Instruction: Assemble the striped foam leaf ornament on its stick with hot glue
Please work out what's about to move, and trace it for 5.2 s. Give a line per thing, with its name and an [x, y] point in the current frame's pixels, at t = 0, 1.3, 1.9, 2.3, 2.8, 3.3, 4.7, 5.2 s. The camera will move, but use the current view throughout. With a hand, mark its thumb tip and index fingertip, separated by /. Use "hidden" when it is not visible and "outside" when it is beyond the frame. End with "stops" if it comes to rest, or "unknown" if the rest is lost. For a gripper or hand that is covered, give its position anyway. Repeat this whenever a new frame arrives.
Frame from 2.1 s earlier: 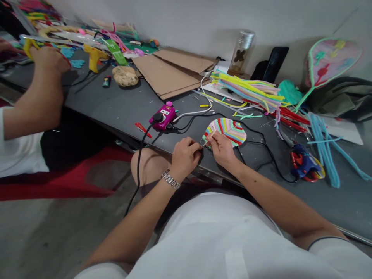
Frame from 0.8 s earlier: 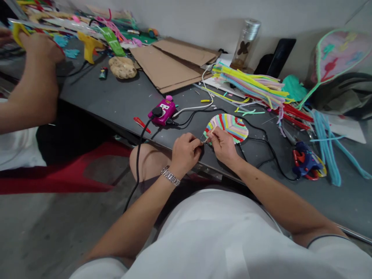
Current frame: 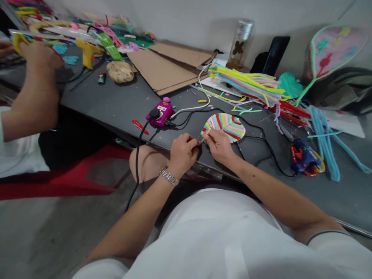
striped leaf ornament on wire stem: [225, 126] [225, 127] [225, 127] [225, 126] [225, 127] [223, 129] [217, 124] [218, 93]
small wooden stick: [206, 134] [209, 133] [208, 135] [209, 134] [209, 133] [259, 132] [252, 144] [259, 149]
left hand: [194, 147]/[198, 147] [194, 146]/[199, 146] [194, 146]/[199, 146] [194, 146]/[199, 146] [194, 147]/[199, 147] [195, 145]/[197, 143] [192, 135]/[193, 137] [197, 134]/[192, 141]
right hand: [204, 134]/[205, 141] [206, 134]/[205, 139] [203, 137]/[202, 142] [205, 135]/[204, 141] [205, 134]/[205, 141] [250, 130]/[246, 134] [251, 139]/[247, 144] [262, 145]/[251, 152]

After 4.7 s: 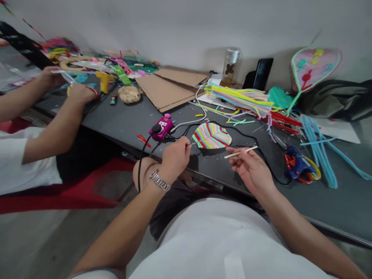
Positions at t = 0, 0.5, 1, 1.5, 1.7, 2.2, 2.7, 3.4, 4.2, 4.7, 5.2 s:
striped leaf ornament on wire stem: [212, 136] [208, 111] [213, 122] [205, 123] [211, 126] [220, 136] [222, 134] [221, 138] [204, 142] [201, 142] [211, 143]
small wooden stick: [241, 153] [247, 158] [244, 159] [255, 159] [247, 148] [248, 151] [257, 154] [250, 152] [244, 147] [240, 152] [250, 145]
left hand: [189, 146]/[190, 148] [191, 146]/[187, 152] [201, 158]/[196, 163] [196, 160]/[191, 165] [199, 165]/[194, 168] [205, 179]/[205, 182] [202, 170]/[200, 169] [203, 172]/[202, 172] [198, 156]/[201, 157] [197, 155]/[196, 159] [199, 145]/[200, 144]
right hand: [239, 149]/[238, 153] [248, 154]/[241, 161] [243, 154]/[239, 160] [244, 154]/[241, 156] [235, 146]/[232, 144] [234, 148]/[235, 147] [242, 146]/[241, 144] [235, 144]/[234, 140] [231, 145]/[232, 139] [234, 145]/[230, 156] [244, 138]/[241, 149]

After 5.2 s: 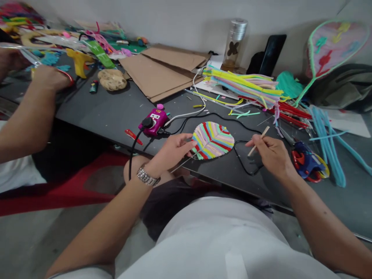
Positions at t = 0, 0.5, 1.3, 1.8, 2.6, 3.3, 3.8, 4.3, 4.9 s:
small wooden stick: [258, 142] [223, 143] [217, 150] [215, 150] [216, 134] [209, 137] [248, 129] [292, 150] [279, 148]
left hand: [199, 143]/[200, 141] [190, 149]/[192, 144] [197, 147]/[196, 147] [196, 148]/[198, 148] [197, 147]/[196, 150] [197, 146]/[196, 149] [197, 146]/[196, 149] [199, 144]/[195, 147] [199, 144]/[195, 146]
right hand: [252, 134]/[247, 146] [211, 142]/[210, 144] [210, 148]/[204, 148] [209, 147]/[203, 148] [208, 133]/[209, 137] [206, 138]/[206, 143] [239, 127]/[243, 130] [291, 147]/[285, 145] [300, 160]/[308, 181]

